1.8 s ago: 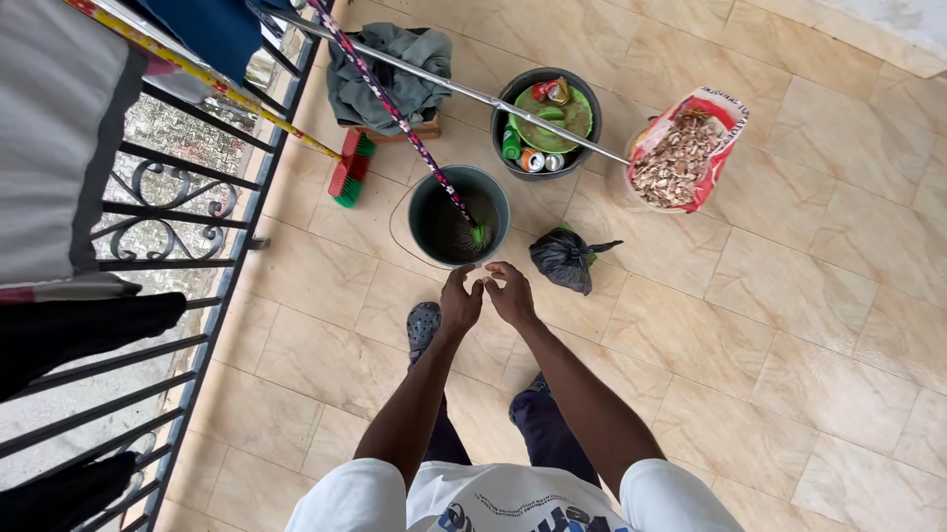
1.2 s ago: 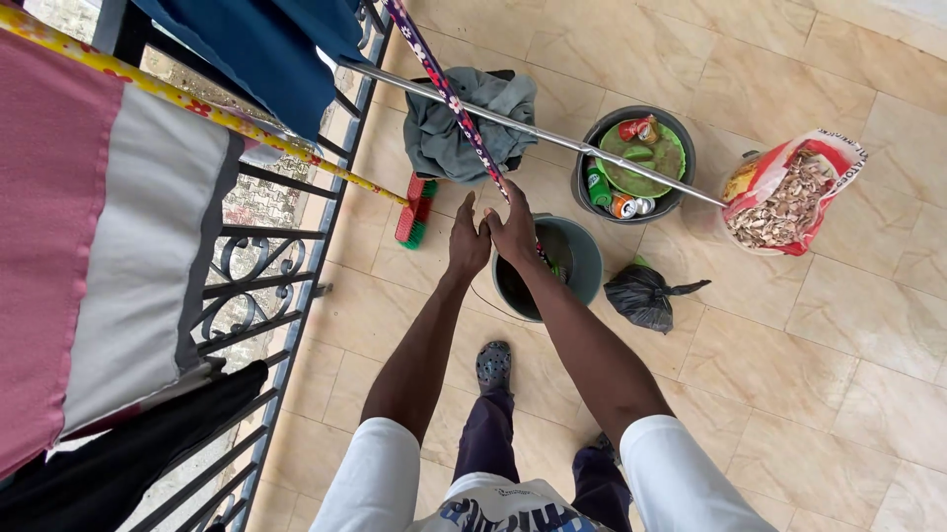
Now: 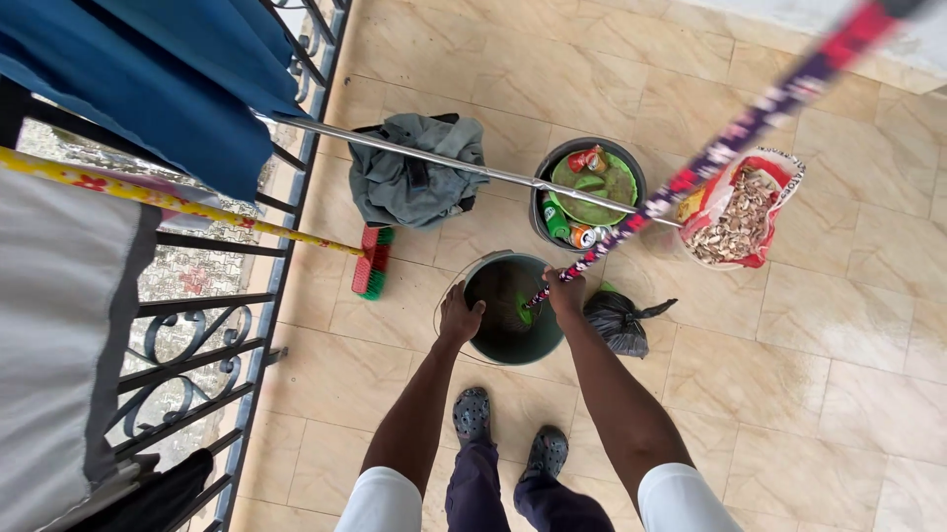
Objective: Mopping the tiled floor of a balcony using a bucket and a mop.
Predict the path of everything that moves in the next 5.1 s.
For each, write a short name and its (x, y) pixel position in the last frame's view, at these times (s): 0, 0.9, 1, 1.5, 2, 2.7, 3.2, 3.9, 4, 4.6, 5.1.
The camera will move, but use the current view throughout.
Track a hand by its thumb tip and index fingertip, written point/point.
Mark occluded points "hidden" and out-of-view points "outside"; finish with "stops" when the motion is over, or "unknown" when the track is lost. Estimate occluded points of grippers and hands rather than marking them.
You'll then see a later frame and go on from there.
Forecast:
teal plastic bucket: (511, 307) (519, 326) (527, 340) (609, 503) outside outside outside outside outside outside outside
string mop with purple floral handle: (629, 226) (688, 358) (706, 385) outside outside outside outside outside outside outside outside
left hand: (484, 302)/(461, 277) (477, 307)/(465, 298) (484, 318)/(473, 312) (568, 444)/(552, 424) outside outside outside outside outside outside outside
right hand: (546, 267)/(545, 275) (569, 325)/(563, 328) (579, 343)/(576, 346) outside/(659, 525) outside outside outside outside outside outside outside

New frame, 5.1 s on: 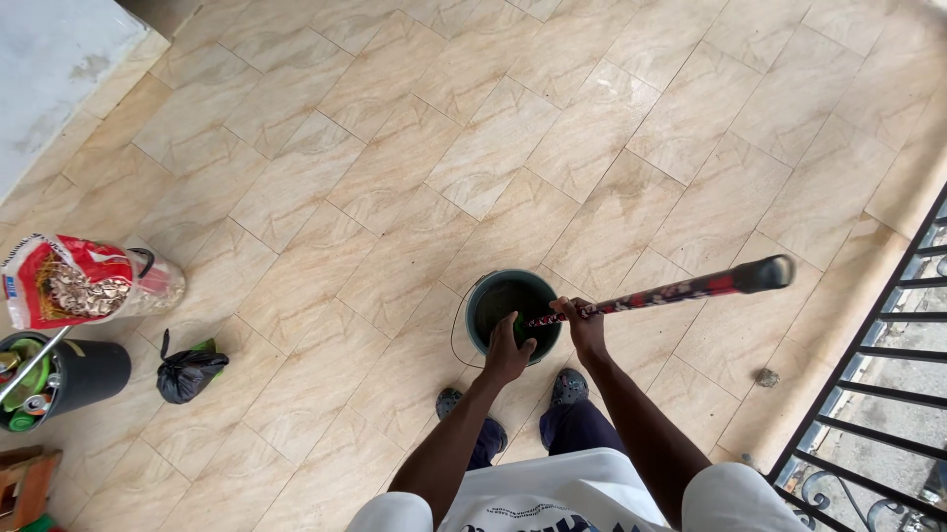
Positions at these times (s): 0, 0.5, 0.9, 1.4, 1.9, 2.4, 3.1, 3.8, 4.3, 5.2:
string mop with purple floral handle: (621, 303) (570, 392) (648, 399) (611, 393) (576, 407) (643, 383) (604, 426) (586, 439) (686, 418) (669, 422)
left hand: (533, 338)/(512, 309) (567, 357)/(560, 364) (603, 343)/(589, 346) (595, 348)/(582, 347) (564, 344)/(554, 358) (578, 349)/(564, 343) (588, 362)/(574, 362) (601, 356)/(592, 340) (609, 356)/(594, 355) (576, 362)/(569, 357)
right hand: (561, 296)/(554, 304) (529, 381)/(565, 390) (631, 480)/(649, 436) (564, 404)/(599, 402) (538, 402)/(574, 426) (636, 520)/(678, 469) (579, 486)/(617, 465) (551, 438)/(573, 433) (644, 486)/(652, 494) (630, 449)/(638, 470)

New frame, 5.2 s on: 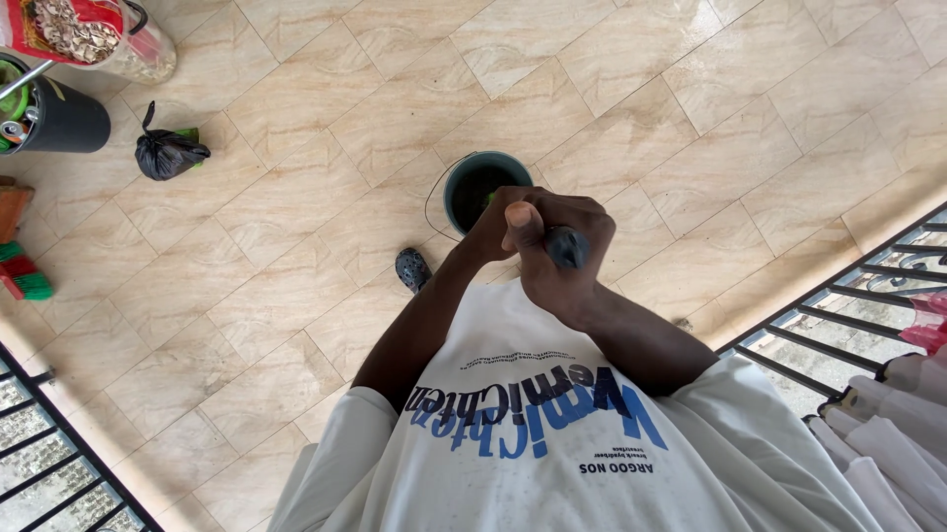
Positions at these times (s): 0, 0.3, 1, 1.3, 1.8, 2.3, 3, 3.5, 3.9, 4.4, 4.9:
string mop with purple floral handle: (561, 245) (503, 244) (585, 187) (632, 210) (657, 227) (492, 197) (626, 180) (591, 238) (584, 257) (576, 250) (571, 265)
left hand: (519, 217)/(516, 215) (523, 225)/(527, 210) (546, 228)/(526, 195) (531, 228)/(511, 212) (492, 227)/(473, 212) (474, 202)/(449, 191) (467, 200)/(444, 193) (475, 210)/(461, 206) (482, 207)/(505, 209) (466, 191)/(487, 164) (479, 195)/(494, 177)
right hand: (512, 209)/(516, 243) (465, 235)/(491, 249) (543, 180)/(548, 187) (565, 195)/(565, 195) (516, 230)/(517, 221) (513, 218)/(510, 210) (502, 219)/(509, 217) (514, 211)/(515, 214) (526, 211)/(518, 211) (544, 211)/(524, 216) (514, 179)/(490, 189)

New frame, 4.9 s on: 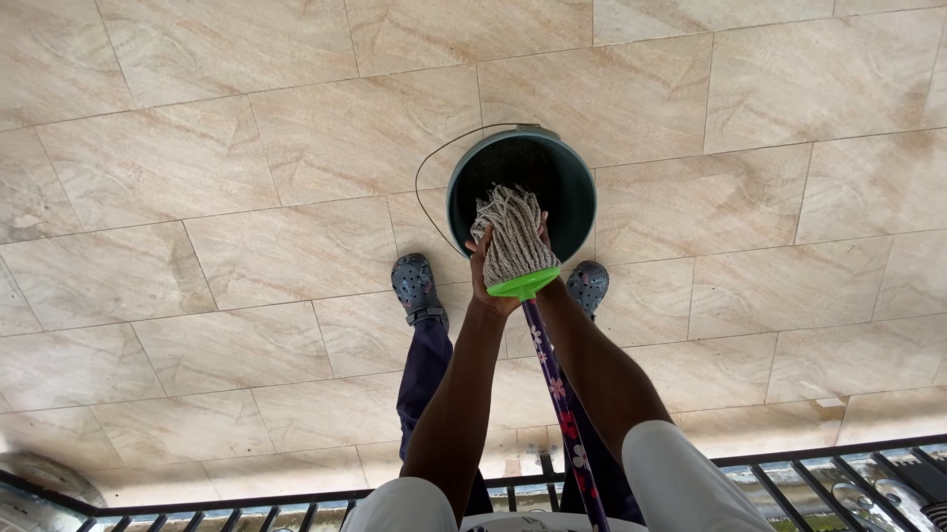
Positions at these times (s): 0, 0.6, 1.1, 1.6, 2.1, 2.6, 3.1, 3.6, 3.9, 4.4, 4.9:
string mop with purple floral handle: (559, 399) (575, 409) (574, 408) (576, 411) (579, 410) (601, 401) (531, 357) (563, 418) (611, 428) (633, 453) (639, 429)
left hand: (485, 224)/(522, 211) (545, 244)/(553, 255) (538, 232)/(543, 244) (507, 229)/(543, 224) (520, 232)/(547, 243) (495, 224)/(524, 221) (359, 219)/(391, 203) (400, 243)/(439, 236) (471, 232)/(501, 218) (507, 241)/(542, 235) (516, 241)/(546, 237)
right hand: (547, 212)/(506, 204) (513, 197)/(535, 197) (512, 193)/(532, 200) (564, 177)/(517, 184) (522, 185)/(527, 200) (543, 216)/(519, 214) (440, 329)/(431, 286) (483, 250)/(455, 275) (530, 182)/(486, 188) (529, 147)/(504, 171) (498, 185)/(505, 171)

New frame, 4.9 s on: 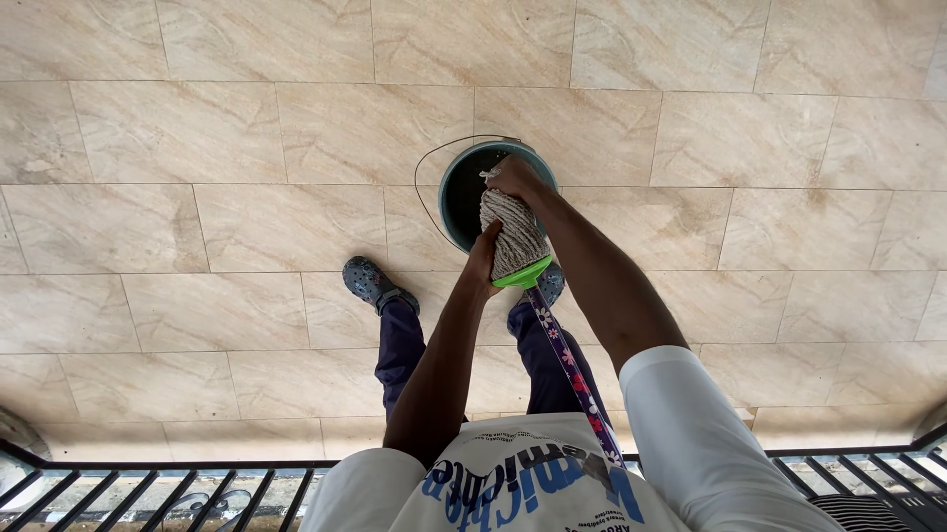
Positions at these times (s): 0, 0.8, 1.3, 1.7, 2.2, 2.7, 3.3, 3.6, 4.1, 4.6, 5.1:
string mop with purple floral handle: (577, 381) (568, 372) (513, 358) (454, 342) (157, 128) outside outside outside outside outside outside
left hand: (499, 221)/(521, 222) (490, 216)/(511, 215) (349, 197)/(381, 180) (164, 238)/(188, 222) (10, 232)/(20, 226) outside outside outside outside outside outside
right hand: (487, 186)/(494, 176) (484, 172)/(493, 157) (394, 259)/(399, 235) (170, 275)/(158, 249) outside outside outside outside unknown

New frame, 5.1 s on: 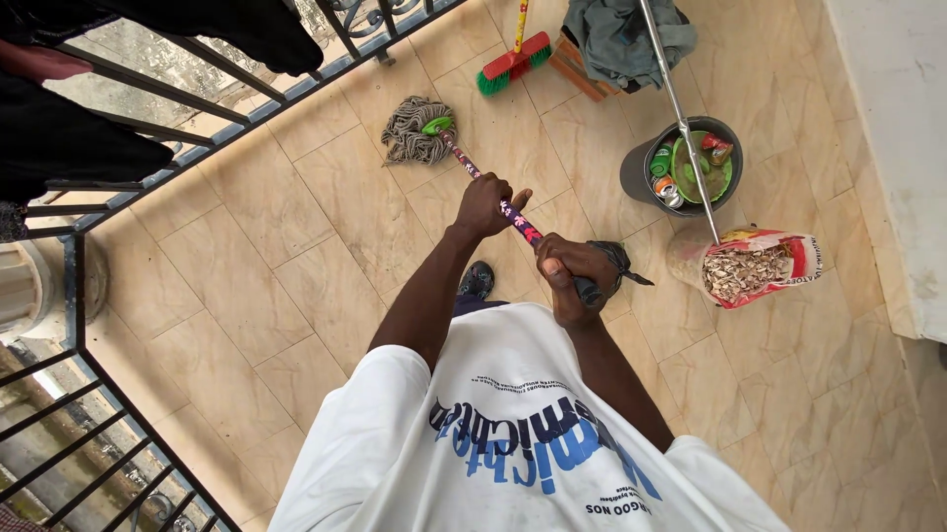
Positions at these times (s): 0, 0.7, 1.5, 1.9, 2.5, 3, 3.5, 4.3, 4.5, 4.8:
string mop with purple floral handle: (493, 192) (432, 116) (346, 140) (397, 103) (396, 134) (308, 161) (310, 199) (239, 207) (177, 228) (161, 246)
left hand: (529, 195)/(501, 209) (468, 125)/(453, 138) (384, 152)/(364, 168) (435, 120)/(426, 126) (444, 154)/(422, 168) (353, 161)/(341, 180) (352, 183)/(348, 187) (305, 194)/(297, 208) (247, 213)/(243, 228) (223, 228)/(222, 240)
right hand: (546, 261)/(555, 278) (423, 175)/(447, 202) (368, 149)/(394, 184) (367, 162)/(389, 188) (353, 178)/(379, 209) (310, 190)/(347, 217) (293, 278)/(324, 288) (183, 296)/(235, 304) (125, 303)/(178, 306) (126, 328)/(160, 328)

